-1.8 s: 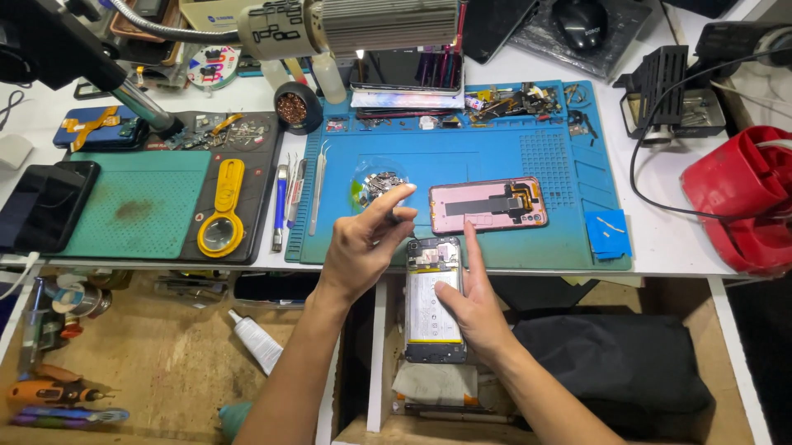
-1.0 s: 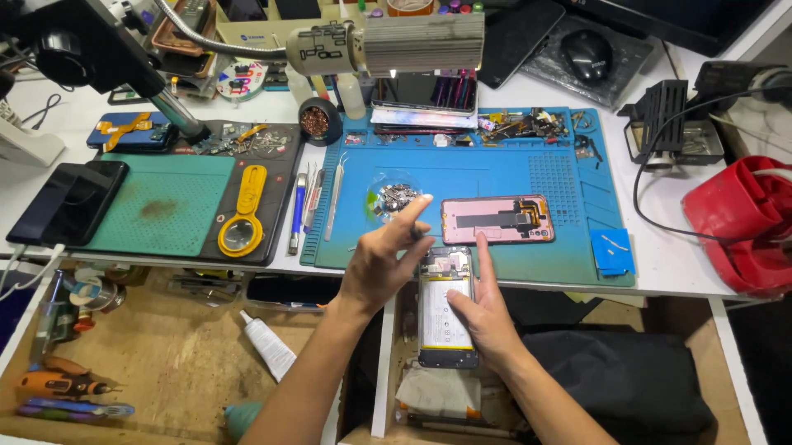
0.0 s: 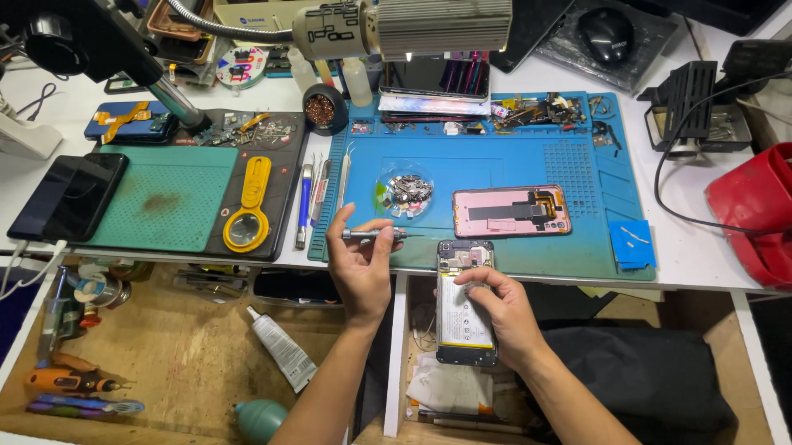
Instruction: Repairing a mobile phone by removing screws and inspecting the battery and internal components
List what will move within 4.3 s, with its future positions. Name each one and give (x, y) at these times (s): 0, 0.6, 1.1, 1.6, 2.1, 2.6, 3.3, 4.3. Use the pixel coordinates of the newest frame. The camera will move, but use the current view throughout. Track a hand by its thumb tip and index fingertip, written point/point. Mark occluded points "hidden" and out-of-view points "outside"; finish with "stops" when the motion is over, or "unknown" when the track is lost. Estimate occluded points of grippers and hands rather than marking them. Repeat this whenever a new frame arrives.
opened phone with exposed battery: (467, 302) (470, 303) (470, 304) (466, 310) (467, 311) (468, 308) (458, 317) (451, 323)
metal precision screwdriver: (377, 234) (422, 270) (415, 277) (424, 284) (426, 285) (427, 280) (387, 257) (412, 264)
left hand: (386, 231)/(350, 205) (450, 275)/(421, 240) (447, 278)/(416, 249) (457, 284)/(434, 254) (457, 282)/(437, 255) (458, 283)/(448, 250) (413, 260)/(381, 233) (432, 266)/(412, 246)
right hand: (467, 296)/(453, 285) (472, 273)/(466, 280) (486, 268)/(473, 287) (485, 267)/(475, 293) (483, 270)/(475, 295) (483, 268)/(476, 295) (459, 310)/(443, 298) (448, 308)/(476, 238)

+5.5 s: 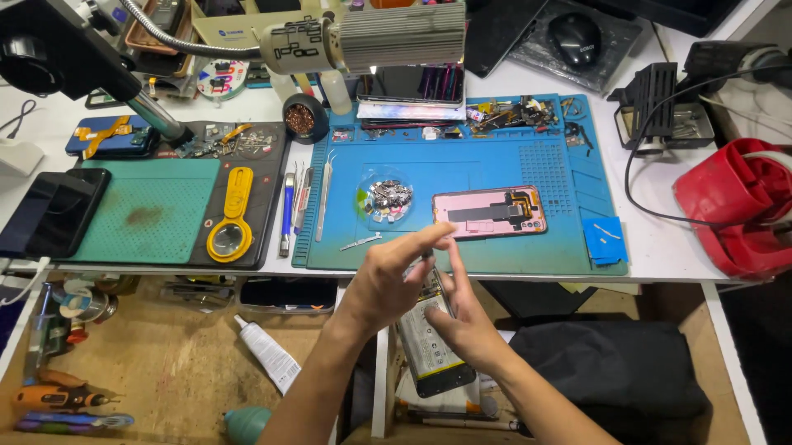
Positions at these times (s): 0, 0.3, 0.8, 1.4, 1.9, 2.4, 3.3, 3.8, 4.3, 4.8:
opened phone with exposed battery: (431, 334) (430, 329) (429, 326) (429, 324) (443, 335) (440, 309) (444, 314) stops
metal precision screwdriver: (424, 256) (421, 235) (428, 224) (435, 225) (513, 315) (320, 244) (420, 235) (423, 238) (440, 233) (319, 203)
left hand: (428, 262)/(451, 225) (445, 237)/(432, 198) (442, 233)/(449, 187) (439, 233)/(465, 197) (487, 284)/(507, 288) (315, 253)/(353, 270) (435, 236)/(423, 207) (435, 239)/(425, 220) (460, 235)/(455, 205) (338, 209)/(303, 152)
right hand: (424, 312)/(452, 238) (426, 306)/(451, 236) (429, 310)/(457, 236) (429, 310)/(460, 239) (438, 295)/(464, 234) (444, 295)/(474, 228) (441, 302)/(467, 230) (442, 301)/(469, 233) stops

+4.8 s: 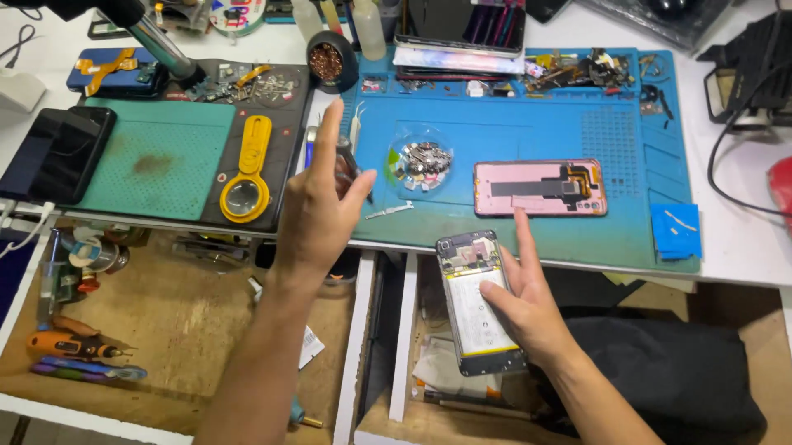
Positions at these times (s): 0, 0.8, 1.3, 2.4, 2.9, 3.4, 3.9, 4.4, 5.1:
opened phone with exposed battery: (479, 303) (506, 285) (478, 310) (467, 327) (469, 329) (467, 331) (467, 327) (472, 326) (478, 325)
metal precision screwdriver: (350, 164) (355, 175) (365, 185) (362, 202) stops
left hand: (371, 173)/(335, 100) (354, 186)/(332, 126) (376, 213)/(372, 200) (510, 206)/(504, 211) (502, 206)/(510, 208) (509, 215)/(502, 209) (517, 209)/(499, 210) (495, 177)/(495, 177) (411, 200)/(408, 166)
right hand: (480, 287)/(521, 213) (509, 261)/(529, 204) (494, 315)/(488, 293) (465, 302)/(452, 270) (466, 304)/(450, 267) (464, 302)/(450, 266) (463, 301)/(451, 266) (467, 300)/(454, 263) (470, 305)/(456, 274)

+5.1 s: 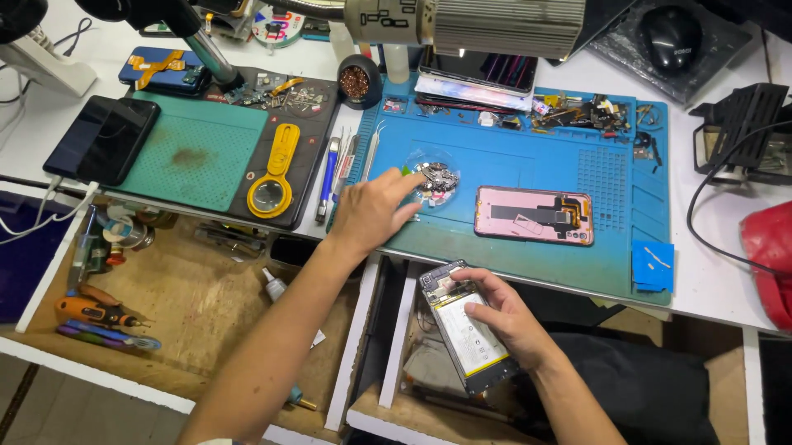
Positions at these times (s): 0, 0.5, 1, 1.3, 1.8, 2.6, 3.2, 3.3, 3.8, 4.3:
opened phone with exposed battery: (468, 326) (462, 331) (462, 335) (460, 339) (499, 314) (517, 289) (515, 266) (535, 242) (538, 261) (530, 260)
pink phone back cover: (533, 215) (533, 215) (535, 218) (546, 207) (558, 202) stops
left hand: (420, 209)/(422, 179) (434, 204)/(426, 192) (498, 229)/(492, 231) (507, 218)/(499, 225) (399, 212)/(427, 192) (478, 329)/(480, 331) (459, 317)/(456, 341) (461, 299)/(459, 331) (429, 289)/(445, 285) (434, 189)/(441, 160)
right hand: (463, 308)/(454, 279) (457, 313)/(444, 284) (454, 315)/(441, 282) (450, 320)/(435, 287) (505, 294)/(507, 230) (522, 274)/(563, 220) (513, 262)/(516, 234) (535, 241)/(536, 212) (542, 261)/(538, 239) (534, 259)/(531, 231)

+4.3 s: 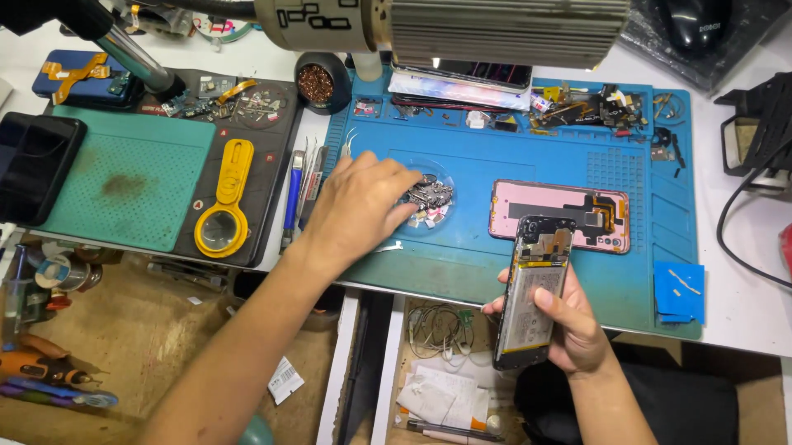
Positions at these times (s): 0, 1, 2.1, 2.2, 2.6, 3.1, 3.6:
opened phone with exposed battery: (532, 293) (536, 290) (552, 273) (555, 271) (526, 283) (472, 270) (591, 218)
magnet covered in screws and metal bits: (428, 194) (422, 172) (458, 272) stops
left hand: (413, 211)/(419, 177) (419, 190)/(415, 161) (514, 354)/(482, 268) (539, 362)/(509, 273) (513, 341)/(489, 237) (449, 337)/(394, 197) (567, 278)/(565, 168)
right hand: (538, 295)/(531, 255) (540, 293)/(537, 258) (557, 274)/(559, 242) (558, 276)/(554, 227) (540, 347)/(507, 254) (502, 319)/(488, 315) (582, 319)/(562, 339)

